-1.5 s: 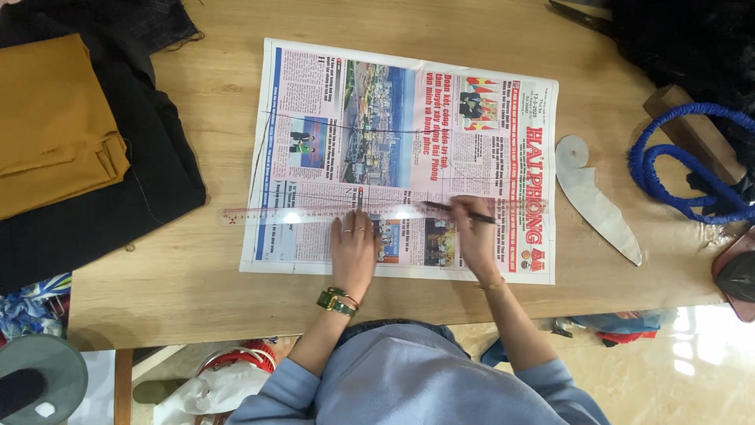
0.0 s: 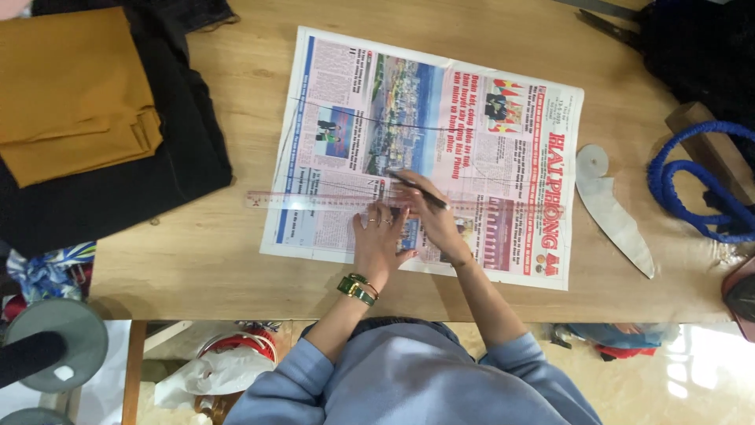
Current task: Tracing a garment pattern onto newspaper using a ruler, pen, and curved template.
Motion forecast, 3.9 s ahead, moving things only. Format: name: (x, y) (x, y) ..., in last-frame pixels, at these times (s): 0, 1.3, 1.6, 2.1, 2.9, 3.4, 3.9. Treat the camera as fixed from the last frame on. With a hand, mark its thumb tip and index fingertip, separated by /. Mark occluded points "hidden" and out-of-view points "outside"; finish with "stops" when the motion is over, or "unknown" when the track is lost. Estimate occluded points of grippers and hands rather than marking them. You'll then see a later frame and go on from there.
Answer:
clear plastic ruler with red markings: (410, 205) (398, 170) (400, 166) (400, 169) stops
black pen: (418, 190) (445, 184) (448, 182) (452, 186) (444, 184) stops
left hand: (414, 251)/(404, 210) (293, 194)/(277, 154) (297, 200)/(283, 166) (295, 197)/(281, 169) (295, 197)/(280, 168) stops
right hand: (407, 191)/(395, 175) (416, 180)/(436, 176) (420, 178)/(440, 173) (424, 179)/(444, 175) (420, 179)/(434, 178) stops

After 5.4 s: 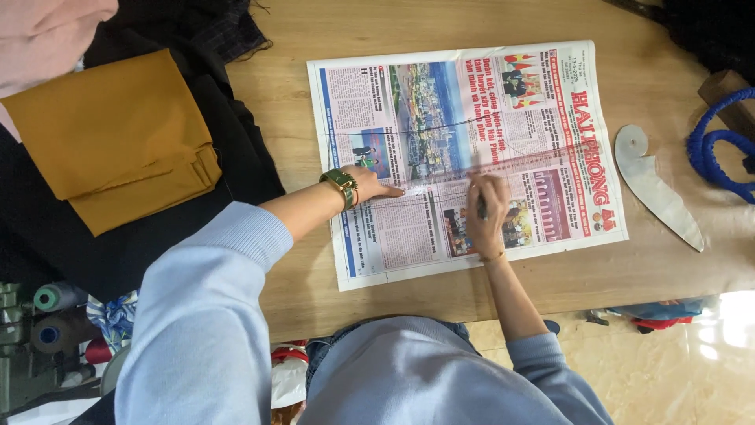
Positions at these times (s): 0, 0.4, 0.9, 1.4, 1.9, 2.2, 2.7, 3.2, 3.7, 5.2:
clear plastic ruler with red markings: (459, 176) (460, 175) (460, 175) (460, 177) (458, 175) (458, 175) (453, 179) (458, 195) stops
black pen: (480, 198) (369, 233) (409, 221) (431, 218) (440, 213) (476, 200) (535, 174) (554, 186) stops
left hand: (387, 202)/(387, 188) (410, 197)/(372, 187) (412, 194)/(375, 184) (395, 197)/(400, 190) (396, 203)/(388, 192) (409, 196)/(368, 189) (444, 261)/(445, 226) (450, 234)/(436, 204) (461, 232)/(444, 204) (459, 232)/(444, 204)
right hand: (476, 185)/(466, 177) (359, 236)/(356, 230) (403, 221)/(401, 218) (424, 216)/(423, 215) (436, 208)/(434, 211) (473, 196)/(466, 198) (502, 190)/(517, 169) (523, 205)/(532, 190) stops

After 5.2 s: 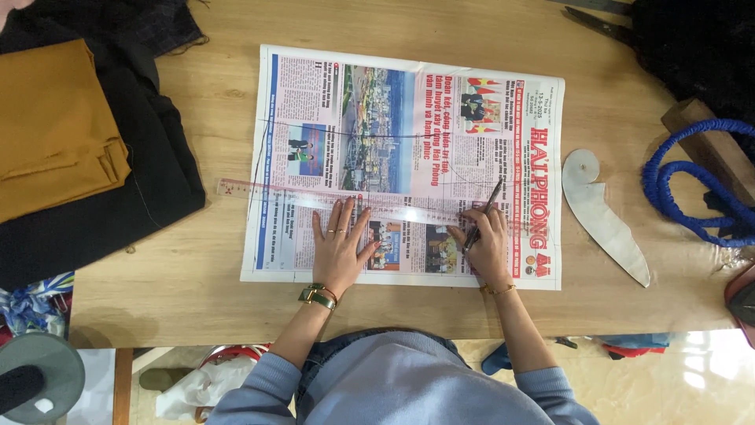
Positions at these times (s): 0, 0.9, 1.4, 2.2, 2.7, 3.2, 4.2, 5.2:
clear plastic ruler with red markings: (381, 207) (380, 206) (380, 207) (387, 203) (387, 206) (385, 206) (380, 205) (340, 182)
black pen: (484, 214) (482, 215) (473, 221) (393, 194) (386, 198) (440, 207) (495, 232) (533, 255)
left hand: (378, 242)/(369, 211) (377, 243)/(369, 210) (382, 233)/(372, 211) (398, 241)/(388, 212) (407, 250)/(392, 216) (414, 245)/(396, 210) (393, 214)/(381, 194) (390, 192)/(377, 194)
right hand: (449, 227)/(464, 214) (449, 227)/(464, 213) (464, 216)/(459, 207) (380, 195)/(381, 196) (373, 199)/(376, 201) (430, 211)/(434, 217) (499, 235)/(484, 222) (504, 254)/(512, 225)

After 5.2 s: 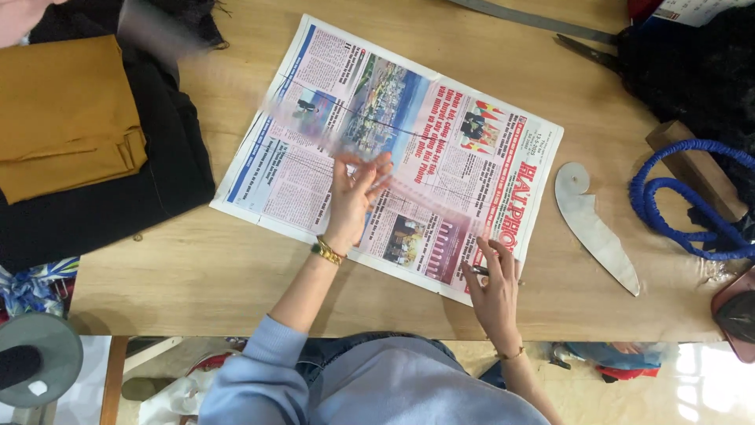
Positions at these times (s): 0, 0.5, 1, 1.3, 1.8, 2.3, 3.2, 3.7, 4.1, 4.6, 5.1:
clear plastic ruler with red markings: (330, 142) (246, 153) (343, 237) (394, 277) (417, 219) (386, 225) (374, 227) (377, 224) (374, 222) (376, 219) (373, 215)
black pen: (490, 274) (484, 278) (495, 265) (475, 257) (483, 205) (512, 171) (481, 170) (481, 171) (468, 176) (476, 174) (464, 179)
left hand: (373, 167)/(360, 164) (272, 163)/(297, 161) (382, 214)/(373, 223) (420, 265)/(410, 258) (332, 260)/(331, 245) (325, 253)/(318, 244) (325, 251)/(306, 249) (325, 247)/(309, 246) (324, 245)/(308, 244) (323, 239)/(308, 240) (323, 237)/(307, 235)
right hand: (463, 267)/(478, 240) (461, 273)/(469, 246) (470, 260)/(490, 232) (442, 270)/(441, 250) (456, 215)/(449, 201) (510, 158)/(497, 151) (464, 177)/(470, 173) (466, 177)/(471, 174) (448, 187)/(455, 184) (457, 182)/(462, 178) (445, 189)/(452, 188)

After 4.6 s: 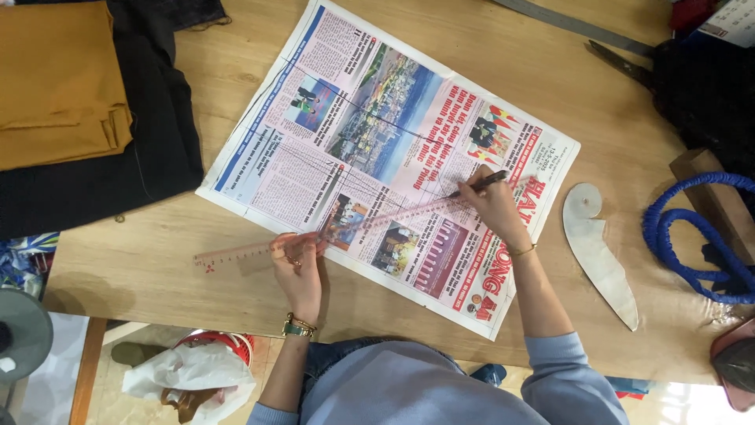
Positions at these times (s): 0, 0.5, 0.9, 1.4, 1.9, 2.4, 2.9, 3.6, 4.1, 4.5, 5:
clear plastic ruler with red markings: (366, 223) (364, 219) (364, 216) (364, 215) (362, 211) (362, 209) (340, 243) (371, 239) (380, 239) stops
black pen: (478, 185) (465, 190) (457, 193) (433, 201) (439, 199) (408, 208) (458, 302) (461, 311) (495, 285) (504, 190) (476, 167)
left hand: (308, 239)/(292, 238) (308, 237)/(292, 234) (305, 231)/(290, 226) (303, 225)/(287, 219) (301, 218)/(287, 210) (301, 208)/(288, 199) (276, 241)/(274, 241) (310, 258)/(309, 248) (324, 269)/(317, 256) (330, 276)/(324, 267) (334, 274)/(327, 269)
right hand: (456, 191)/(463, 188) (443, 198)/(451, 197) (434, 201)/(444, 199) (412, 207)/(421, 205) (421, 206)/(429, 206) (386, 211)/(394, 213) (447, 290)/(445, 275) (446, 304)/(456, 287) (485, 271)/(481, 258) (493, 186)/(494, 191) (462, 166)/(468, 177)

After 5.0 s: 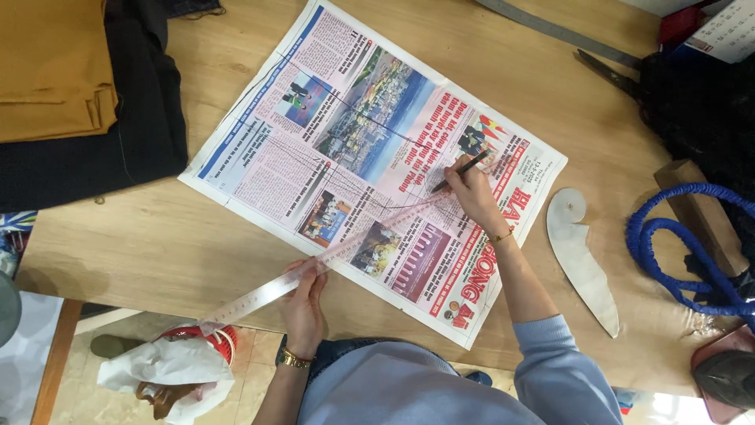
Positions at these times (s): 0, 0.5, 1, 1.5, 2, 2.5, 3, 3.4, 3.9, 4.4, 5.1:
clear plastic ruler with red markings: (360, 240) (359, 239) (358, 237) (358, 236) (358, 238) (358, 237) (357, 234) (355, 232) (354, 229) (354, 219) (352, 210)
black pen: (461, 171) (459, 173) (445, 184) (455, 183) (476, 174) (450, 187) (457, 181) (441, 192) (429, 197) (420, 199) (408, 205)
left hand: (312, 269)/(305, 263) (318, 266)/(305, 261) (319, 264)/(305, 260) (317, 260)/(305, 257) (318, 258)/(304, 256) (318, 259)/(305, 257) (317, 255)/(305, 253) (313, 251)/(303, 248) (310, 244)/(300, 240) (306, 232)/(294, 231) (300, 213)/(292, 203)
right hand: (448, 169)/(453, 180) (445, 174)/(446, 180) (427, 191)/(428, 192) (440, 190)/(442, 191) (457, 177)/(464, 181) (432, 191)/(435, 194) (441, 184)/(445, 189) (424, 195)/(429, 196) (415, 199)/(419, 202) (405, 199)/(409, 205) (390, 203)/(396, 209)

